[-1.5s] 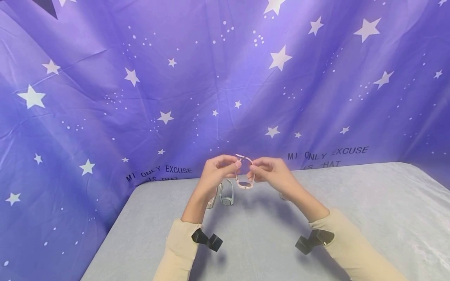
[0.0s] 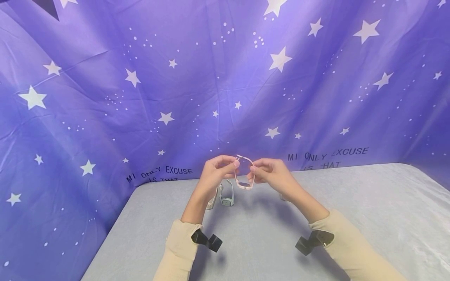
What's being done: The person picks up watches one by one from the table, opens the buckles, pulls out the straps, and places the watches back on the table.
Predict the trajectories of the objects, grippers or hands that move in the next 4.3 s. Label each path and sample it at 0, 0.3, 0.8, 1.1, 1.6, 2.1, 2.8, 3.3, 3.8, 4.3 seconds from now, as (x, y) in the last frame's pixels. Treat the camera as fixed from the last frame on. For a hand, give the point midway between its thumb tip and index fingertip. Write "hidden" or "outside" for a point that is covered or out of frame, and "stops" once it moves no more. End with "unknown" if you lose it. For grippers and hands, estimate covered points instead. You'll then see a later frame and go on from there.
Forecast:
left hand: (241, 163) (240, 162) (239, 162) (239, 162) (238, 162) (238, 161) (236, 159) (236, 160) (234, 160) (230, 159)

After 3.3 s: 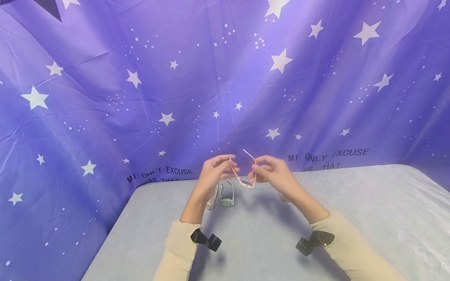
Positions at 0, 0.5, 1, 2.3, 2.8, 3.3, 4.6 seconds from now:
pink watch: (246, 184) (247, 185) (245, 183) (246, 192) (246, 200) (244, 200) (244, 197)
left hand: (236, 161) (235, 161) (231, 159) (246, 175) (248, 183) stops
right hand: (255, 167) (256, 167) (258, 166) (263, 173) (259, 183) stops

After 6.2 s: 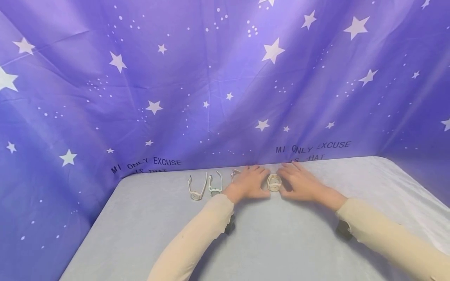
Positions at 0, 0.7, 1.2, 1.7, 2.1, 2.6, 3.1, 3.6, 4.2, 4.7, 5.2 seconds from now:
beige watch: (274, 183) (273, 183) (272, 183) (270, 174) (262, 160) (246, 153) (239, 158) (240, 156) (239, 157) (239, 157) (241, 161)
left hand: (273, 182) (274, 183) (273, 183) (271, 178) (262, 164) (248, 158) (243, 166) (244, 168) (243, 167) (240, 167) (244, 171)
right hand: (282, 181) (281, 182) (282, 181) (278, 174) (271, 159) (260, 153) (252, 159) stops

